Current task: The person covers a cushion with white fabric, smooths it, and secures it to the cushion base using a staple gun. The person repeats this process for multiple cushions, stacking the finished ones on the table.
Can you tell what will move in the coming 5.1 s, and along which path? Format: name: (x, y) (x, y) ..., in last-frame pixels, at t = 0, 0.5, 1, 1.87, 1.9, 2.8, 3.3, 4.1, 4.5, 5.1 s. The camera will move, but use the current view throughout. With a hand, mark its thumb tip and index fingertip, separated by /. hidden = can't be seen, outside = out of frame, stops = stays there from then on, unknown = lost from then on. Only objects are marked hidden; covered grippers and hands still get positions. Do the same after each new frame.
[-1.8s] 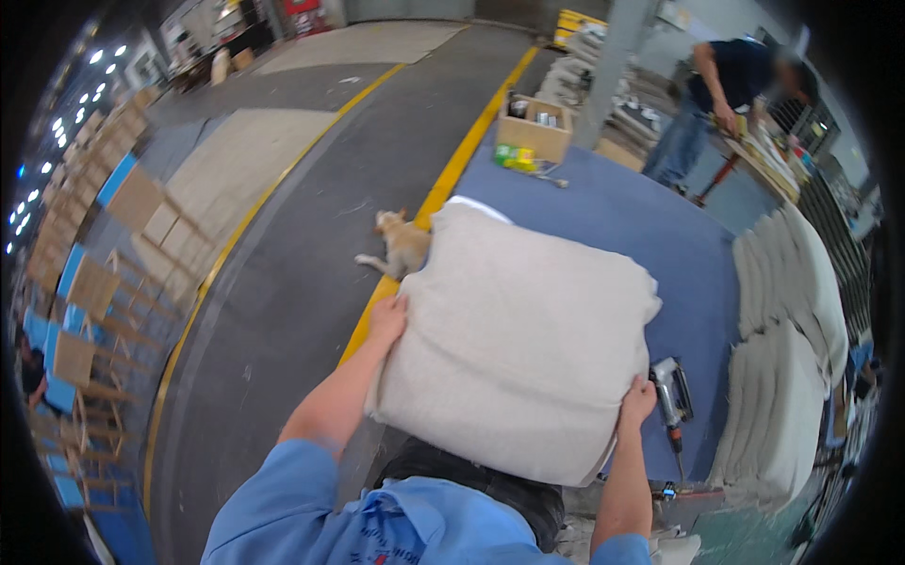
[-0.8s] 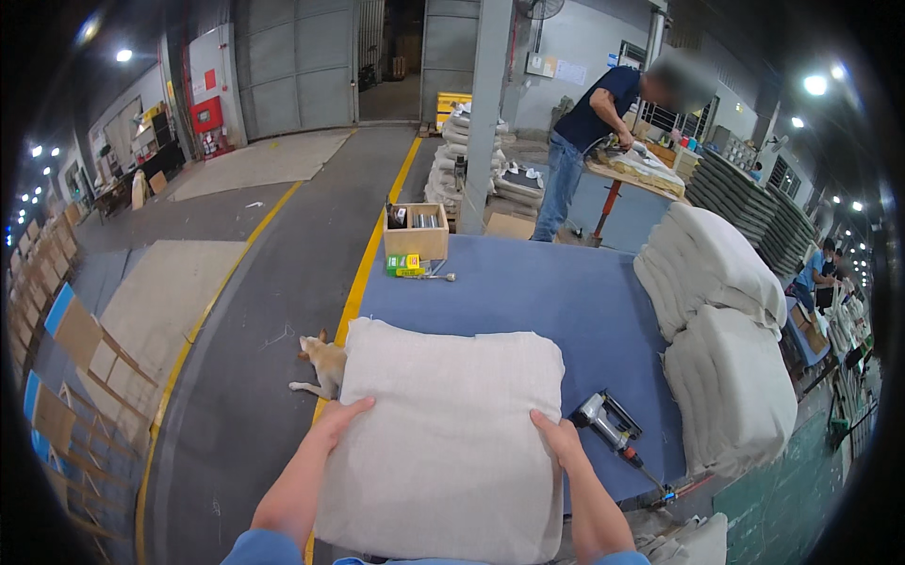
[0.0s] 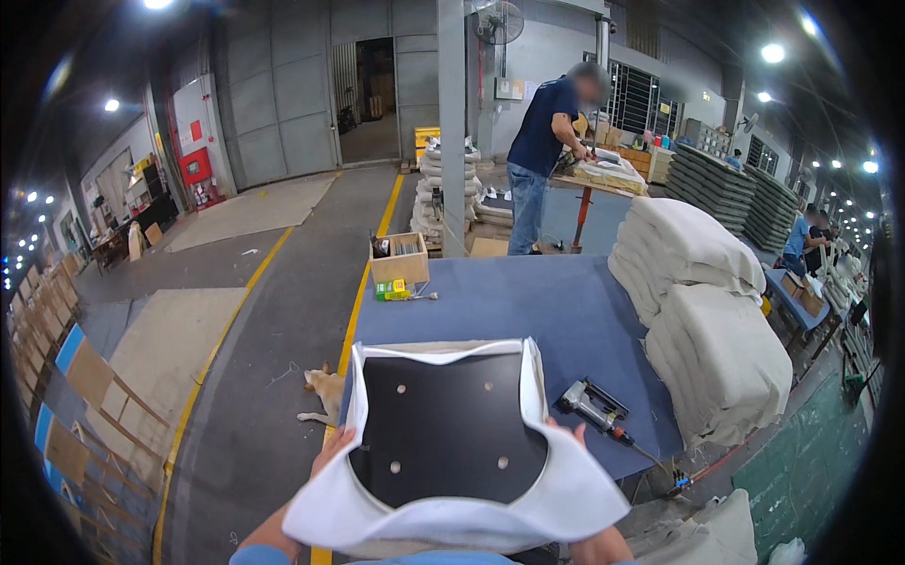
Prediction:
fabric-covered seat cushion with black base: (447, 438) (435, 455) (447, 461) (451, 458) (450, 460) (443, 459) (447, 462) (439, 465) (434, 463) (427, 459)
silver pneumatic staple gun: (594, 407) (594, 407) (594, 407) (594, 407) (594, 407) (556, 375) (545, 379) (495, 418) (497, 410) (499, 398)
left hand: (358, 455)/(359, 428) (321, 453)/(334, 440) (502, 375)/(500, 366) (520, 369)/(521, 370) (521, 375)/(522, 374) (514, 390)/(515, 379) (519, 392)/(520, 384) (374, 393)/(363, 392) (362, 376)/(363, 377) (362, 375)/(360, 369)
right hand: (573, 420)/(553, 415) (555, 428)/(554, 427) (523, 375)/(534, 371) (514, 388)/(514, 382) (513, 390)/(513, 385) (547, 378)/(550, 377) (531, 385)/(533, 378) (472, 399)/(463, 383) (381, 376)/(379, 369) (380, 387)/(375, 382)

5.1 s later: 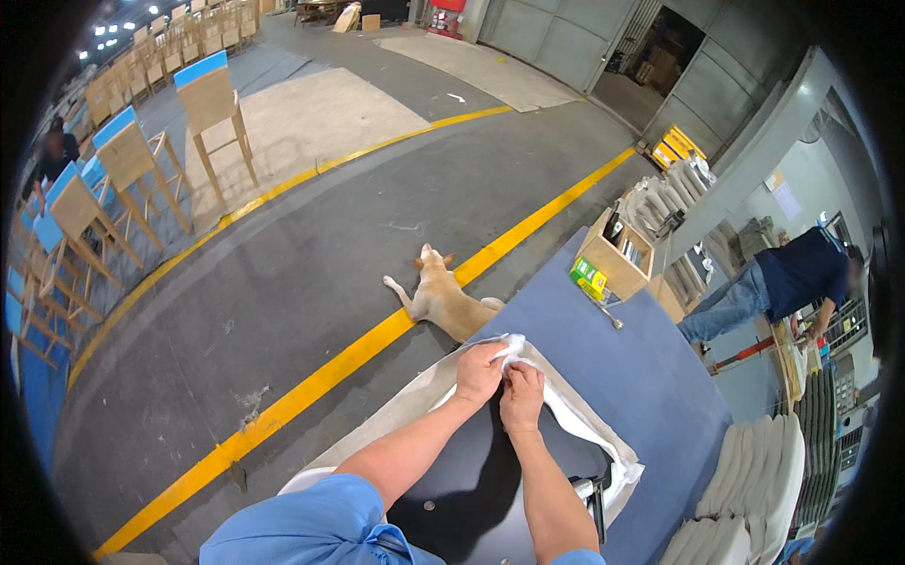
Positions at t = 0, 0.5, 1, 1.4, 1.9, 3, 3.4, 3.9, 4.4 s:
fabric-covered seat cushion with black base: (478, 477) (485, 482) (488, 483) (481, 481) (501, 488) (503, 494) (507, 489) (509, 487) (502, 479)
silver pneumatic staple gun: (590, 500) (581, 503) (589, 489) (543, 383) (539, 400) outside stops
left hand: (503, 353)/(506, 343) (501, 391)/(513, 373) (517, 401)/(520, 371) (507, 400)/(513, 381) (500, 397)/(507, 386) (620, 460)/(619, 462) (605, 464)/(610, 467) (623, 455)/(624, 449) (607, 448)/(607, 448)
right hand: (507, 377)/(507, 368) (562, 511)/(578, 511) (578, 482)/(606, 462) (525, 379)/(531, 373) (517, 408)/(542, 376) (617, 480)/(622, 472) (615, 456)/(606, 460) stops

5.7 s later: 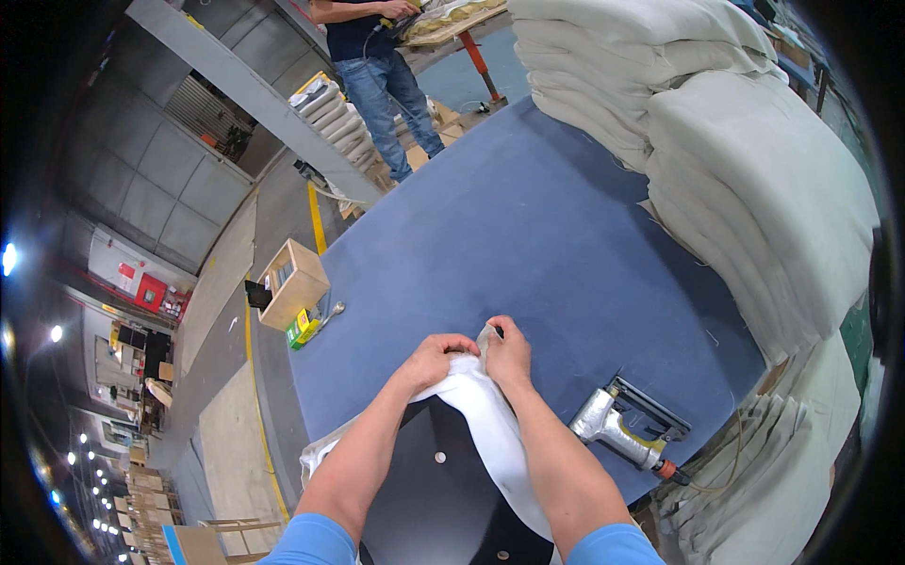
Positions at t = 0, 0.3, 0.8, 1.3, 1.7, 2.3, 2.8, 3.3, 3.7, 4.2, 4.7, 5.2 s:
left hand: (459, 364)/(472, 355) (449, 369)/(460, 368) (450, 371)/(456, 373) (464, 356)/(462, 348) (459, 357)/(465, 359) (454, 355)/(462, 356) (461, 357)/(454, 360) (463, 358)/(455, 358) (459, 352)/(456, 350) (467, 360)/(454, 353) (461, 355)/(461, 356) (463, 351)/(461, 346)
right hand: (490, 332)/(490, 323) (488, 341)/(476, 323) (487, 351)/(468, 343) (490, 347)/(477, 342) (492, 343)/(478, 339) (488, 342)/(475, 339) (491, 344)/(475, 343) (486, 348)/(468, 340) (470, 351)/(467, 348) (476, 352)/(472, 345) (478, 355)/(465, 348) (466, 349)/(475, 347)

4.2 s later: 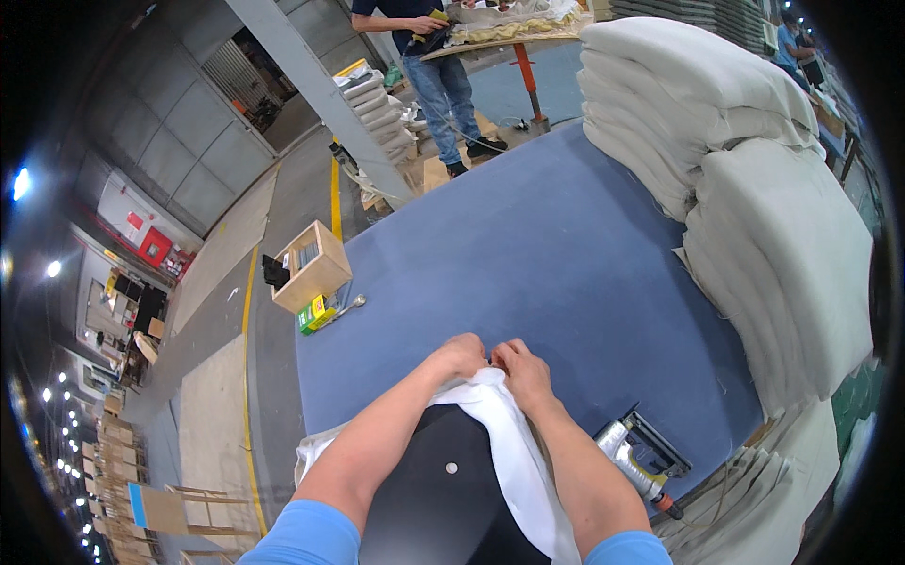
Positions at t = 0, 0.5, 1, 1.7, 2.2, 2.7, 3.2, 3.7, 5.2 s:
left hand: (489, 374)/(476, 365) (485, 368)/(484, 369) (486, 364)/(485, 359) (492, 370)/(486, 363) (491, 373)/(484, 363) (472, 382)/(483, 378) (466, 390)/(484, 383) (466, 391)/(483, 385) (482, 395)/(481, 394)
right hand: (501, 367)/(498, 359) (502, 371)/(491, 362) (491, 363)/(499, 362) (497, 370)/(501, 368) (498, 370)/(499, 368) (498, 390)/(500, 380) (499, 397)/(494, 387) (500, 404)/(490, 390) (501, 405)/(496, 395)

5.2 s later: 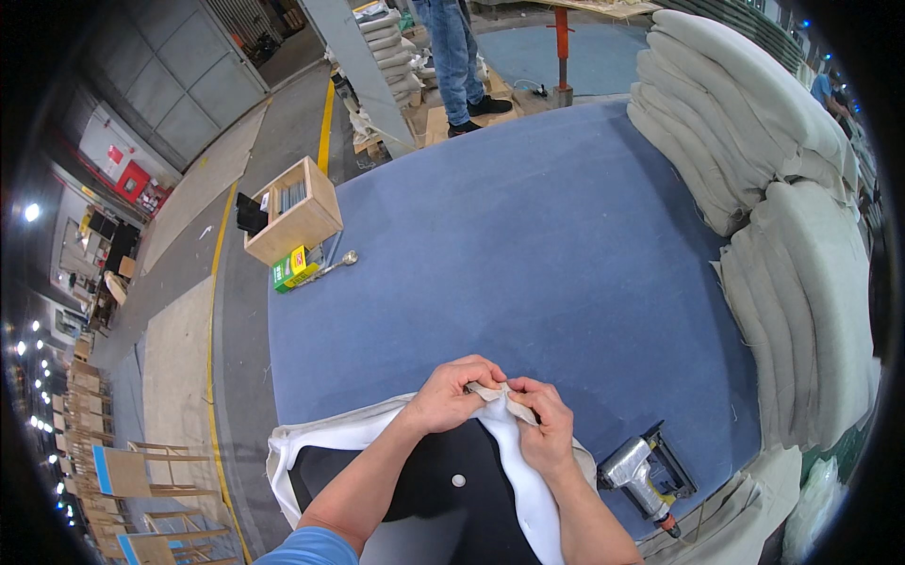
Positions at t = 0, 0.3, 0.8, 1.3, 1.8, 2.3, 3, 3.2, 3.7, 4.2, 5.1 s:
fabric-covered seat cushion with black base: (423, 506) (421, 506) (421, 505) (422, 505) (423, 508) (428, 511) (431, 512) (428, 506) (425, 505) (428, 506) (391, 527)
silver pneumatic staple gun: (646, 473) (646, 473) (646, 473) (646, 473) (646, 473) (646, 473) (645, 426) (575, 387) (546, 377) (542, 384) (654, 414)
left hand: (496, 394)/(495, 392) (496, 394)/(498, 391) (484, 394)/(502, 388) (486, 391)/(490, 402) (502, 374)/(508, 374) (505, 388)/(515, 377) (515, 403)/(524, 373) (519, 402)/(525, 372) (518, 401)/(523, 373) (520, 400)/(526, 373) (434, 481)/(424, 455)
right hand: (517, 406)/(513, 396) (519, 406)/(516, 396) (518, 415)/(511, 407) (514, 422)/(506, 409) (486, 428)/(488, 412) (497, 470)/(500, 448) (634, 455)/(632, 403) (591, 408)/(543, 366) (578, 385)/(515, 367) (567, 384)/(515, 373) (666, 437)/(670, 412)

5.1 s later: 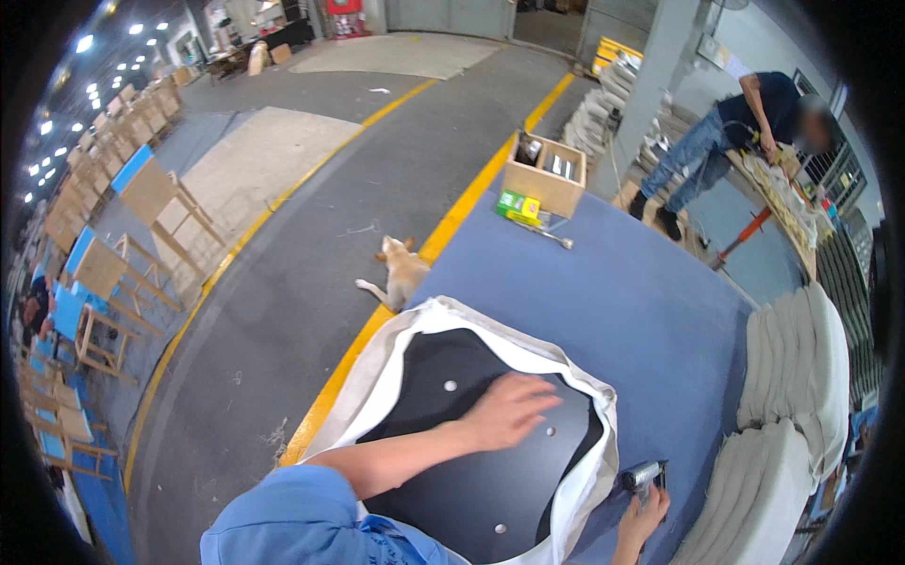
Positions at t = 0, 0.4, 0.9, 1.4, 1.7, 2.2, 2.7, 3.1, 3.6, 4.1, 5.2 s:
fabric-covered seat cushion with black base: (470, 435) (463, 445) (466, 461) (462, 473) (456, 458) (462, 448) (456, 444) (466, 445) (465, 443) (465, 444) (451, 438)
left hand: (540, 420)/(556, 397) (353, 426)/(345, 419) (354, 477)/(364, 469) (366, 407)/(367, 382) (424, 337)/(432, 326) (427, 320)/(430, 322) (427, 317)/(430, 322) (429, 320)/(433, 323) (429, 319)/(434, 321) (426, 319)/(431, 321) (437, 327)/(449, 329)
right hand: (639, 503)/(653, 488) (572, 549)/(575, 549) (589, 555)/(590, 558) (647, 525)/(645, 528) (459, 357)/(472, 347) (435, 348)/(454, 324) (441, 345)/(462, 313) (453, 324)/(460, 321) (457, 328)/(463, 325) (458, 327)/(462, 326) (457, 322)/(455, 327)

